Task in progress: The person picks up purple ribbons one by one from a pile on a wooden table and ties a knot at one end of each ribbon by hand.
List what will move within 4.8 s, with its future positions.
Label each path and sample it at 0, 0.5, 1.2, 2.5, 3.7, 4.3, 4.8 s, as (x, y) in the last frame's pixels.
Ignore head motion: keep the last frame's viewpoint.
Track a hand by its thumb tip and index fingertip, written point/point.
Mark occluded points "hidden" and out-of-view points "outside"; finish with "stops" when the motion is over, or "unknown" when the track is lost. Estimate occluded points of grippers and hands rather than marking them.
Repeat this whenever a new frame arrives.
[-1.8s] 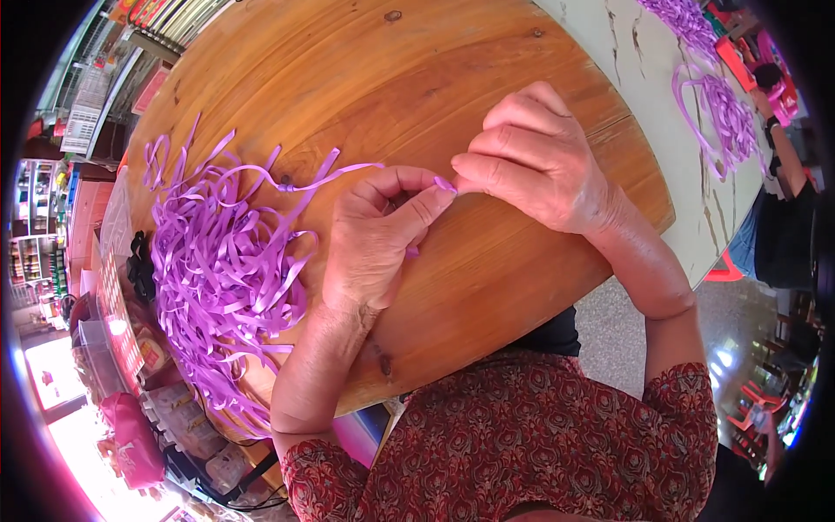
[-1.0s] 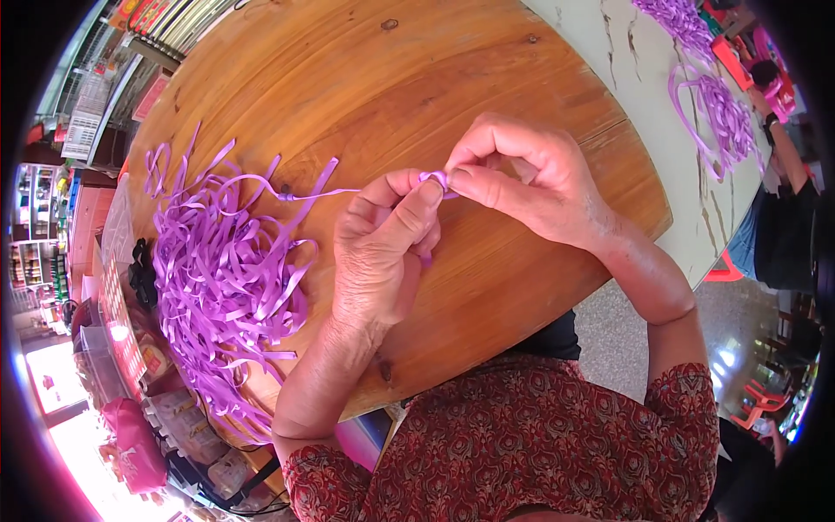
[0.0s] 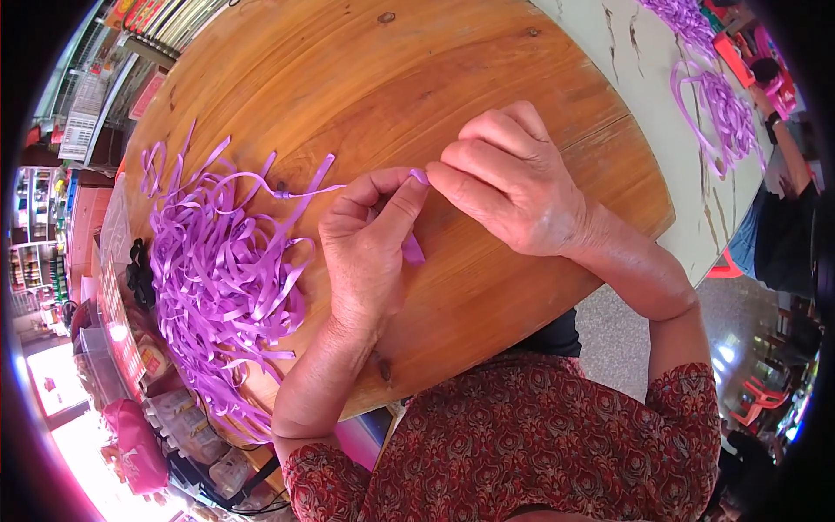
purple ribbon with bead: (417, 177) (431, 183) (445, 189) (439, 185) (441, 178) (439, 182) (410, 234)
left hand: (414, 180)/(418, 173) (430, 184)/(429, 180) (443, 201)/(444, 188) (445, 202)/(443, 187) (423, 190)/(427, 181) (421, 187)/(422, 187) (404, 184)/(405, 183)
right hand: (463, 197)/(446, 172) (464, 184)/(447, 163) (459, 176)/(457, 177) (461, 177)/(463, 175) (458, 185)/(442, 135) (468, 182)/(468, 171) (462, 184)/(453, 147)

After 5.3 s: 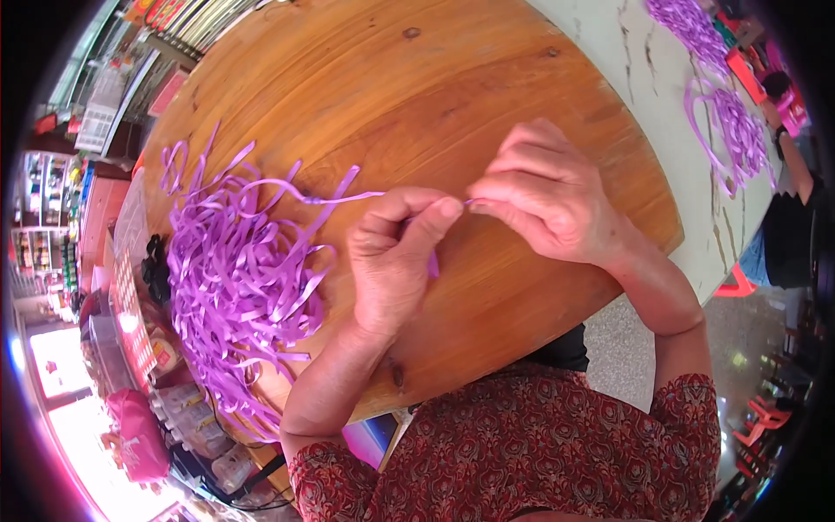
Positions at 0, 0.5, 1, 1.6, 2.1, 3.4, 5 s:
purple ribbon with bead: (466, 204) (435, 251) (393, 253) (501, 283) (534, 283) (469, 122) (413, 155)
left hand: (446, 202)/(447, 203) (481, 256)/(481, 251) (110, 316)/(125, 324) (495, 285)/(490, 252) (423, 308)/(414, 310) (403, 159)/(398, 147) (405, 181)/(398, 162)
right hand: (482, 218)/(480, 193) (451, 302)/(417, 253) (555, 213)/(543, 199) (559, 264)/(545, 237) (629, 262)/(621, 248) (545, 99)/(534, 83) (441, 177)/(411, 156)

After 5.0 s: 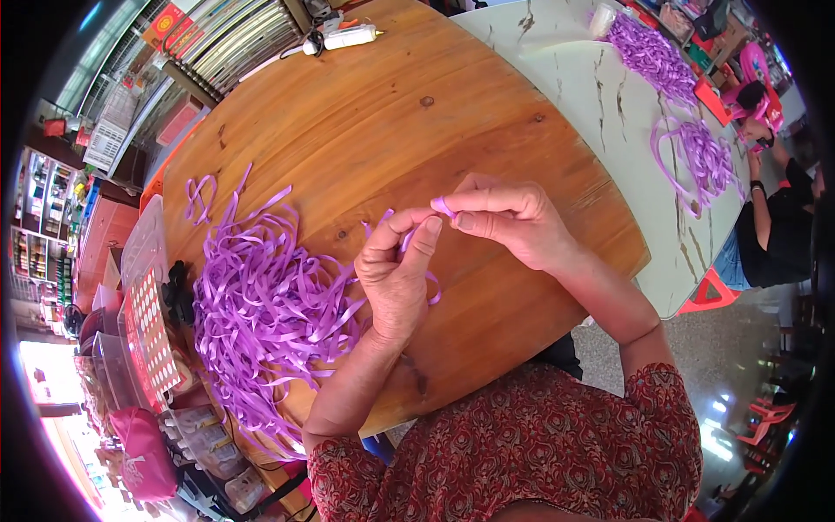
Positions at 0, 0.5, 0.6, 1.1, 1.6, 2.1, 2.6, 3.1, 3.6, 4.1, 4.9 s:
purple ribbon with bead: (441, 207) (423, 234) (446, 215) (437, 230) (440, 229) (427, 221) (429, 222) (437, 222) (431, 223) (439, 222) (445, 221)
left hand: (433, 226)/(428, 212) (442, 227)/(440, 213) (441, 229)/(442, 218) (437, 231)/(439, 223) (443, 231)/(441, 227) (432, 227)/(430, 219) stops
right hand: (462, 224)/(442, 209) (457, 225)/(448, 205) (460, 227)/(454, 205) (467, 230)/(449, 214) (459, 223)/(450, 203) (449, 224)/(451, 215) (450, 224)/(452, 214) (452, 215)/(448, 221) (454, 224)/(447, 213) (459, 229)/(456, 221) (465, 219)/(451, 188)

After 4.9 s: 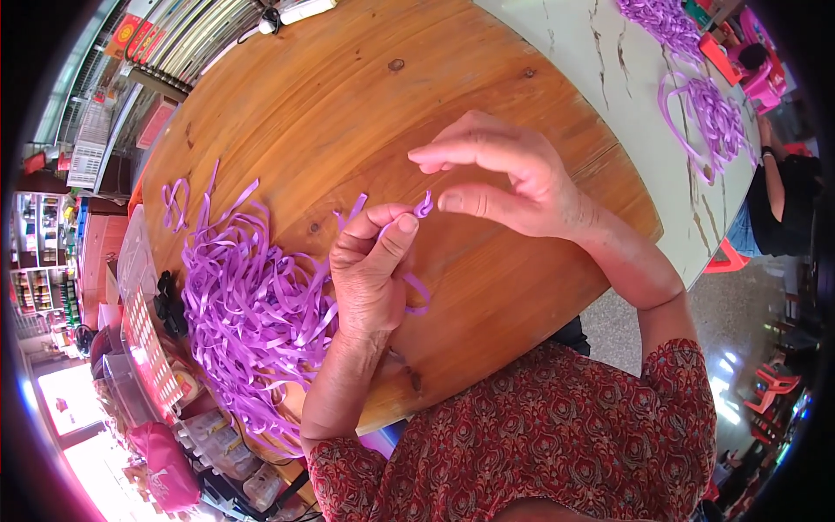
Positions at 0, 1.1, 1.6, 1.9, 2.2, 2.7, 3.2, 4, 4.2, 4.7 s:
purple ribbon with bead: (421, 209) (397, 210) (409, 210) (409, 192) (443, 200) (436, 185) (434, 189) (468, 147) (474, 143) (440, 151)
left hand: (405, 222)/(404, 212) (384, 219)/(380, 211) (394, 219)/(390, 210) (407, 222)/(399, 189) (408, 251)/(387, 213) (433, 195)/(424, 170) (424, 195)/(423, 187) (267, 268)/(266, 262) (235, 285)/(234, 277) (214, 287)/(226, 272)
right hand: (443, 207)/(421, 173) (454, 202)/(430, 163) (445, 211)/(445, 196) (465, 162)/(463, 154) (531, 81)/(533, 51) (458, 185)/(447, 164) (444, 200)/(433, 178) (663, 88)/(657, 73) (701, 88)/(696, 78) (708, 82)/(697, 61)

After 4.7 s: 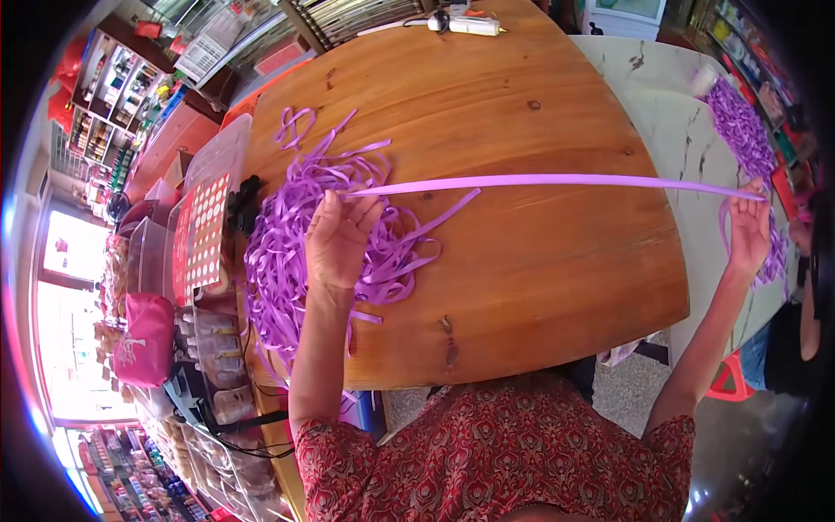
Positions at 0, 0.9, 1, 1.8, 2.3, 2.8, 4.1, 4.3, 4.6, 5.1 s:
purple ribbon with bead: (555, 179) (491, 261) (491, 260) (504, 246) (511, 245) (518, 248) (524, 274) (525, 274) (528, 271) (529, 280)
left hand: (327, 196)/(345, 190) (467, 214)/(483, 230) (475, 212)/(489, 230) (503, 238)/(510, 223) (510, 242)/(515, 230) (511, 245)/(515, 234) (522, 265)/(524, 250) (521, 265)/(525, 250) (520, 264)/(525, 248) (525, 269)/(525, 253)
right hand: (764, 204)/(760, 185) (530, 237)/(528, 208) (523, 241)/(520, 220) (524, 237)/(521, 219) (531, 234)/(522, 219) (533, 242)/(531, 221) (529, 262)/(530, 239) (530, 271)/(524, 235) (531, 265)/(525, 229) (538, 269)/(534, 241)

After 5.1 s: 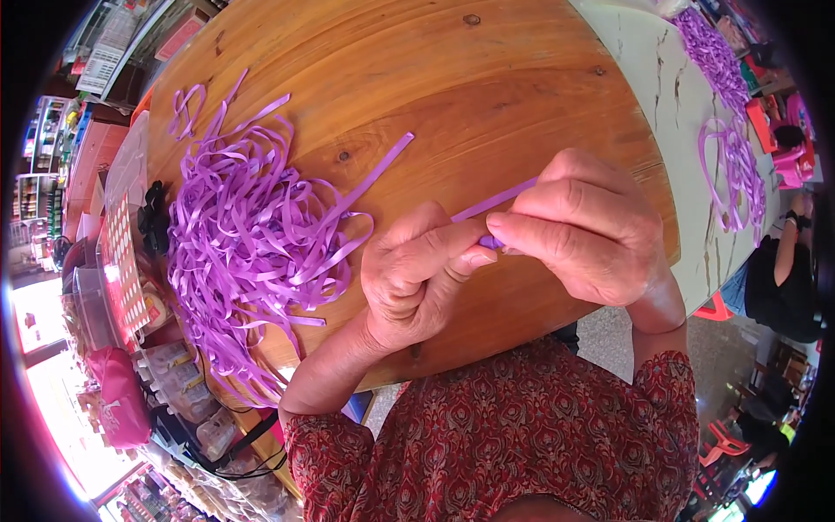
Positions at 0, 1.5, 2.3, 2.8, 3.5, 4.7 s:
purple ribbon with bead: (491, 240) (515, 184) (727, 174) hidden hidden hidden
purple ribbon: (374, 172) (374, 172) (374, 172) (374, 172) (295, 170) (503, 183)
left hand: (492, 252)/(489, 229) (464, 214)/(443, 168) (419, 180)/(425, 165) (497, 249)/(506, 236) (509, 279)/(521, 261) (420, 159)/(405, 100)
right hand: (512, 252)/(503, 220) (564, 176)/(553, 185) (773, 153)/(782, 150) (535, 145)/(525, 130) (387, 157)/(387, 157) (606, 137)/(590, 121)

